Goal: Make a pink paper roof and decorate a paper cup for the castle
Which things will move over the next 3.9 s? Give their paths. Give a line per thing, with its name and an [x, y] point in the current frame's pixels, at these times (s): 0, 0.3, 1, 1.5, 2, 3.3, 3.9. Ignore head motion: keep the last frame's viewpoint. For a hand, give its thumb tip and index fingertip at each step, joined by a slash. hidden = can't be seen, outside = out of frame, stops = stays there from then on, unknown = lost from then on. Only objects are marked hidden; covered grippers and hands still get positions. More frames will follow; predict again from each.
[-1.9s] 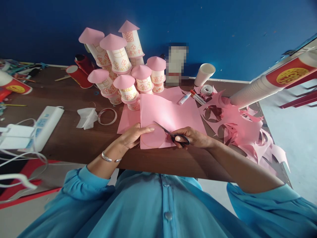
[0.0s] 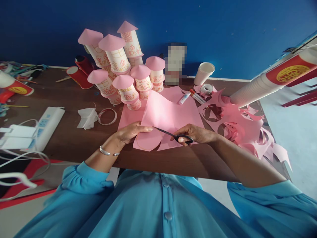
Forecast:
left hand: [155, 129]/[154, 132] [154, 131]/[154, 132] [154, 133]/[155, 133] [154, 134]/[158, 133] [149, 131]/[148, 133] [151, 132]/[149, 135] [151, 135]/[148, 138]
right hand: [177, 141]/[170, 143] [176, 141]/[169, 142] [175, 142]/[169, 141] [175, 143]/[167, 141] [172, 139]/[166, 139] [168, 142]/[161, 140] [170, 142]/[163, 140]

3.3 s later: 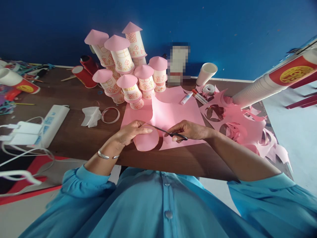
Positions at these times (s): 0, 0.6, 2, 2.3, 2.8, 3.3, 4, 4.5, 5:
black-handled scissors: [168, 133] [169, 133] [167, 136] [169, 134] [167, 135] [166, 136] [177, 128] [193, 122] [202, 123]
pink paper sheet: [174, 118] [175, 119] [173, 120] [172, 119] [171, 120] [170, 121] [169, 122] [173, 124] [173, 139]
pink paper circle: [146, 138] [145, 139] [142, 143] [143, 141] [143, 142] [142, 143] [133, 129] [155, 124] [164, 125]
left hand: [153, 131]/[151, 133] [153, 133]/[150, 137] [152, 135]/[144, 139] [150, 133]/[143, 139] [148, 134]/[140, 138] [148, 135]/[139, 139] [135, 121]/[127, 126] [159, 118]/[151, 123] [169, 122]/[158, 125]
right hand: [171, 140]/[163, 139] [172, 141]/[165, 139] [170, 143]/[162, 141] [172, 142]/[164, 140] [171, 143]/[164, 141] [168, 144]/[162, 141] [177, 132]/[172, 123] [192, 128]/[191, 121] [199, 129]/[199, 124]

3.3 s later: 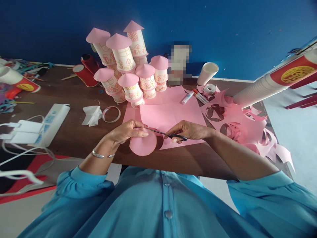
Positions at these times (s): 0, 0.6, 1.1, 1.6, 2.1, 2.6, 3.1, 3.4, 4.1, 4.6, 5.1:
black-handled scissors: [167, 135] [178, 128] [194, 122] [203, 123] [185, 106] [178, 113] [173, 117] stops
pink paper sheet: [171, 120] [170, 122] [174, 123] [174, 139] [172, 141] stops
pink paper circle: [143, 142] [135, 128] [156, 123] [165, 124] [172, 111] [162, 107] [158, 106] [159, 107] stops
left hand: [150, 134]/[141, 138] [137, 120]/[129, 125] [161, 117]/[152, 122] [171, 121]/[160, 124] [172, 109]/[169, 104] [164, 105]/[164, 107] [162, 105]/[159, 100] [162, 106]/[161, 103] stops
right hand: [170, 143]/[163, 141] [178, 131]/[174, 122] [193, 128]/[192, 120] [200, 129]/[200, 123] [177, 109]/[179, 106] [172, 116]/[173, 113] [170, 122]/[167, 119] stops

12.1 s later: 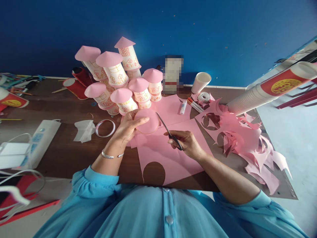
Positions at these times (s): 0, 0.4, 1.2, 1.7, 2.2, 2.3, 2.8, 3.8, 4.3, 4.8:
black-handled scissors: [168, 132] [168, 132] [168, 132] [187, 134] [205, 128] [193, 122] [182, 121] [169, 133] [167, 134] [166, 135]
pink paper circle: [147, 121] [147, 121] [145, 121] [143, 119] [157, 124] [159, 126] [163, 126] [150, 126] [148, 129] [149, 129]
left hand: [150, 118]/[150, 116] [150, 118]/[150, 117] [148, 118]/[147, 117] [147, 115]/[145, 113] [159, 123]/[156, 121] [160, 126]/[156, 124] [161, 131]/[158, 125] [155, 122]/[152, 123] [154, 124]/[151, 124] [155, 125]/[156, 126]
right hand: [166, 141]/[164, 137] [166, 142]/[163, 137] [167, 142]/[163, 137] [186, 140]/[181, 136] [196, 133]/[192, 123] [182, 132]/[184, 119] [173, 128]/[175, 122] [163, 140]/[162, 133] [161, 144]/[160, 136] [161, 145]/[160, 137]

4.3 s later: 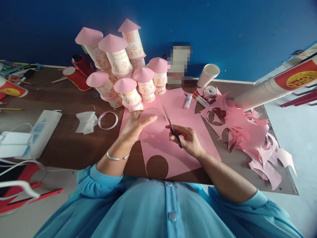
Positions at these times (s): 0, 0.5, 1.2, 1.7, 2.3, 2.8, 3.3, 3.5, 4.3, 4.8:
black-handled scissors: [172, 128] [171, 128] [171, 128] [170, 128] [171, 128] [173, 125] [178, 121] [179, 121] [184, 119] [177, 123]
pink paper circle: [153, 121] [154, 122] [154, 122] [153, 122] [152, 122] [151, 119] [154, 119] [155, 120] [166, 124] [161, 124]
right hand: [166, 137]/[164, 129] [166, 138]/[164, 130] [166, 138]/[164, 131] [166, 138]/[163, 132] [167, 138]/[165, 131] [172, 129]/[166, 128] [171, 129]/[169, 122] [172, 129]/[170, 122] [173, 127]/[176, 121] [168, 132]/[171, 124]

